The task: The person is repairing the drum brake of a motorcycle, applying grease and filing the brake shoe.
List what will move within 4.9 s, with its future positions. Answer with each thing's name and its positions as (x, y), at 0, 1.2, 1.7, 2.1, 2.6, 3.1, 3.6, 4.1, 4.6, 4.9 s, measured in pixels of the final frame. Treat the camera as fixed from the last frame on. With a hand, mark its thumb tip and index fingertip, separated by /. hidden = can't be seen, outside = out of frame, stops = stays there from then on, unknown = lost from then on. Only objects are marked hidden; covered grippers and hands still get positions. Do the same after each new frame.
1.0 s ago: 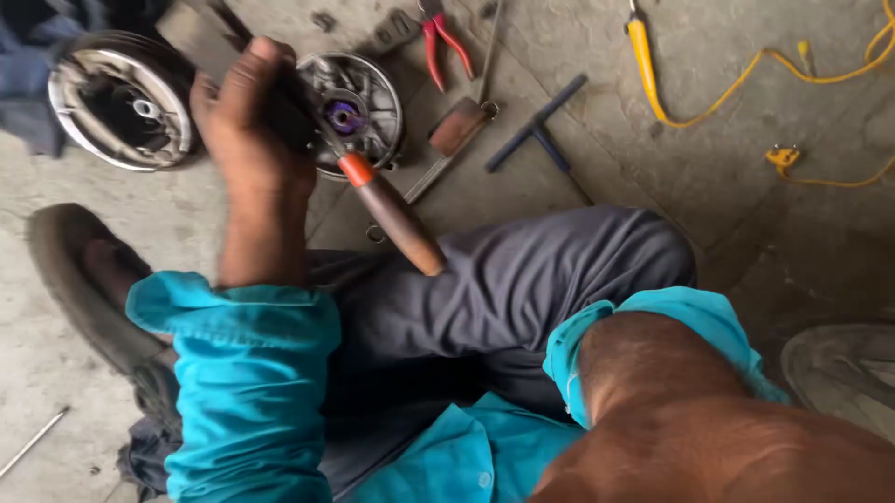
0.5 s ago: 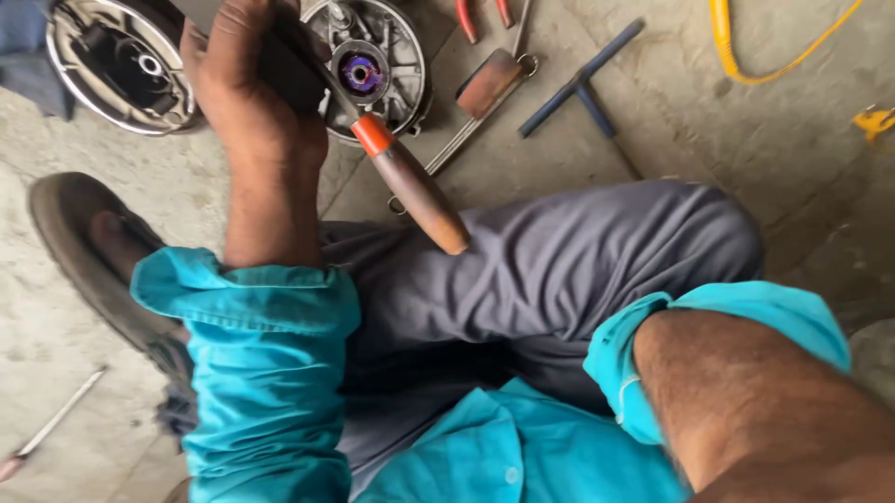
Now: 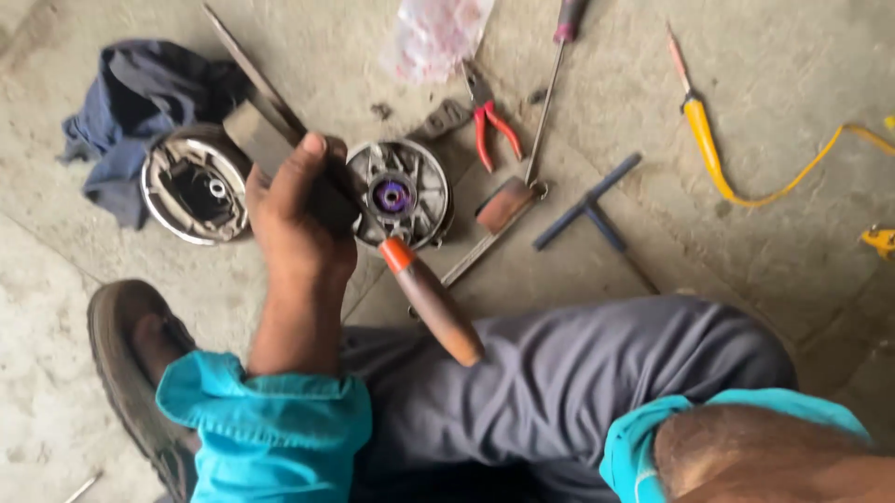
flat metal file with wooden handle: (343, 187) (363, 189) (417, 137) (392, 190) (370, 198) (335, 125) (376, 214) (345, 135) (353, 166) (320, 143)
curved brake shoe: (288, 162) (326, 167) (303, 142) (299, 139) (333, 158) (343, 128) (331, 154) (352, 146) (353, 150) (352, 142)
left hand: (312, 142)/(320, 143) (356, 153)/(334, 128) (238, 135)/(303, 113) (243, 123)/(301, 117) (290, 129)/(344, 134) (325, 136)/(367, 148) (303, 135)/(358, 141) (309, 143)/(368, 146) (320, 138)/(371, 147) (321, 137)/(364, 140)
right hand: (807, 427)/(783, 382) (422, 273)/(413, 176) (448, 213)/(427, 131) (437, 247)/(396, 187) (409, 256)/(368, 200) (383, 208)/(352, 144) (408, 244)/(376, 189) (390, 221)/(357, 166) (387, 217)/(357, 156) (375, 214)/(340, 153)

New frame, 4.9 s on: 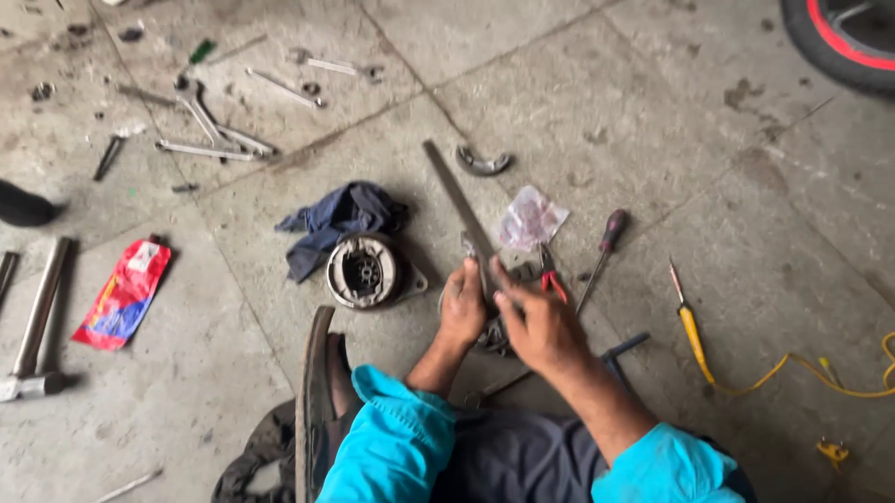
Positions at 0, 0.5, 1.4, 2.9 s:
flat metal file with wooden handle: (489, 257) (493, 288) (508, 293) (517, 262)
curved brake shoe: (481, 272) (465, 278) (454, 258) (494, 265)
left hand: (468, 262)/(486, 275) (453, 257)/(481, 266) (446, 248)/(468, 264) (483, 256)/(498, 277)
right hand: (501, 305)/(498, 265) (507, 324)/(502, 286) (519, 338)/(514, 299) (524, 294)/(522, 253)

